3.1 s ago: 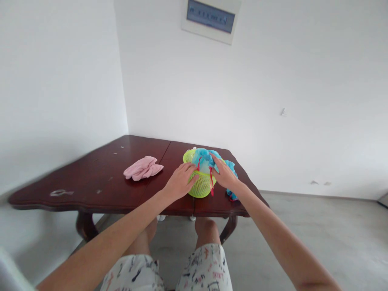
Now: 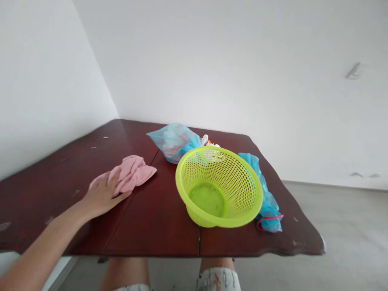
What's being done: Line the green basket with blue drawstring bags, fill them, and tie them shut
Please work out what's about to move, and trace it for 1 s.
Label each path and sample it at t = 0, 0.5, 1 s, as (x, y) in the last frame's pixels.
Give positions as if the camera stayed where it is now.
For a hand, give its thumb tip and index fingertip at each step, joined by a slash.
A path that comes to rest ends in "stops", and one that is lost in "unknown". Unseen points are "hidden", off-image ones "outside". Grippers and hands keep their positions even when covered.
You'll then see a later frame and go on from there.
pink cloth: (126, 175) (136, 179) (136, 205)
left hand: (128, 187)/(121, 168) (122, 187)/(125, 178) (125, 223)/(124, 204)

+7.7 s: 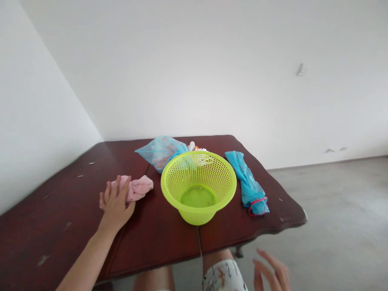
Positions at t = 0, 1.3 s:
pink cloth: (129, 189) (100, 236)
blue drawstring liner bag: (248, 183) (228, 271)
left hand: (132, 198)/(129, 180) outside
right hand: (252, 263)/(248, 255) outside/(223, 267)

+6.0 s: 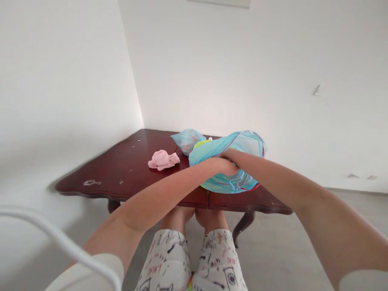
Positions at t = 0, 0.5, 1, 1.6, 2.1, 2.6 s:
blue drawstring liner bag: hidden (221, 166) (219, 163) (219, 162) (220, 157) (219, 158)

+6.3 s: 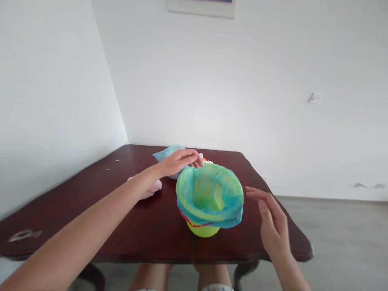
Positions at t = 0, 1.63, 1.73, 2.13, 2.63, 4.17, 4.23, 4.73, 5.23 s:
white and orange plastic bag: (206, 160) hidden (202, 160) (199, 166) (198, 160) (186, 166) (187, 165) (196, 158) (192, 156)
right hand: (255, 201)/(245, 196) (235, 187)/(245, 171) (224, 183)/(231, 170) (205, 174)/(216, 149) (196, 148)/(201, 138) (184, 177)/(178, 148) (186, 174)/(179, 148) (195, 157)/(193, 150) (194, 163)/(197, 140)

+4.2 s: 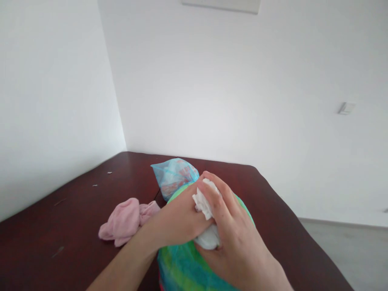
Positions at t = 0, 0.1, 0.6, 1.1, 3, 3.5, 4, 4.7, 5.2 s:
blue drawstring liner bag: (194, 263) (194, 263) (194, 263) (194, 263) (212, 241) (216, 241) (219, 241) (219, 243) (211, 240)
white and orange plastic bag: (207, 214) (209, 212) (229, 207) (221, 203) (202, 229) stops
green plastic basket: (194, 265) (194, 265) (194, 265) (194, 265) (211, 243) (213, 242) (217, 241) (215, 243) (204, 239)
left hand: (218, 210)/(219, 205) (218, 212)/(219, 186) (246, 234)/(237, 172) (233, 201)/(221, 207) unknown
right hand: (201, 229)/(195, 184) (205, 225)/(197, 185) (226, 203)/(221, 187) (225, 215)/(229, 172) (226, 192)/(224, 193) unknown

